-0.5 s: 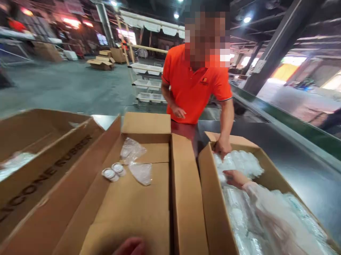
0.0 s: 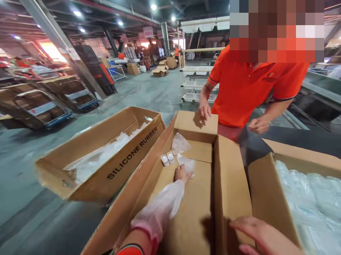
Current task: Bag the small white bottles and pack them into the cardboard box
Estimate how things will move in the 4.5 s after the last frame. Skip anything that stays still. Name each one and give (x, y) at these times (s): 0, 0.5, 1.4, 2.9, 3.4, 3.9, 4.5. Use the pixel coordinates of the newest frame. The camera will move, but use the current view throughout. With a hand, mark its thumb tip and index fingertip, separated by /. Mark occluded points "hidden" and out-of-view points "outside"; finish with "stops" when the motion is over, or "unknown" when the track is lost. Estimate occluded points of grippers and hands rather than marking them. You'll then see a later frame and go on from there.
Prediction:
small white bottle: (170, 157) (170, 157) hidden (191, 233) (182, 241) outside outside
bubble wrap bag: (187, 165) (191, 185) (195, 238) outside outside outside outside
left hand: (190, 174)/(187, 169) (185, 180)/(185, 183) (183, 159)/(183, 157) outside unknown
right hand: (241, 243)/(227, 224) (193, 193)/(192, 200) (197, 239)/(199, 245) outside outside outside outside

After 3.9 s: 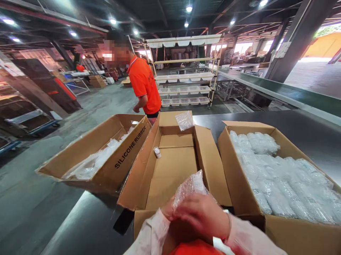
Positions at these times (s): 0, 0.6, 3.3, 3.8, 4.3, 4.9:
small white bottle: (185, 185) (191, 190) hidden hidden hidden hidden
small white bottle: (157, 152) (157, 152) (157, 152) (157, 149) (197, 169) (194, 171)
bubble wrap bag: (191, 188) (191, 178) hidden hidden hidden hidden
bubble wrap bag: (184, 120) (184, 120) hidden (196, 145) (197, 153) (199, 169)
left hand: (191, 200)/(193, 192) (182, 194)/(186, 179) unknown
right hand: (183, 214)/(174, 205) (199, 194)/(196, 187) unknown

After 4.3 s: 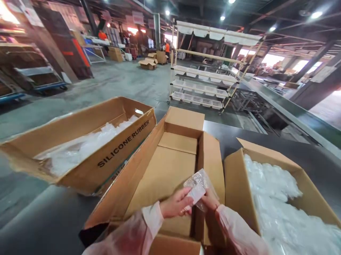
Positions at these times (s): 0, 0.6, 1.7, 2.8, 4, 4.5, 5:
small white bottle: (195, 195) (192, 201) (185, 239) outside hidden hidden hidden
bubble wrap bag: (200, 172) (202, 209) outside outside (270, 198) hidden hidden
left hand: (193, 195)/(195, 194) (191, 220)/(194, 212) unknown

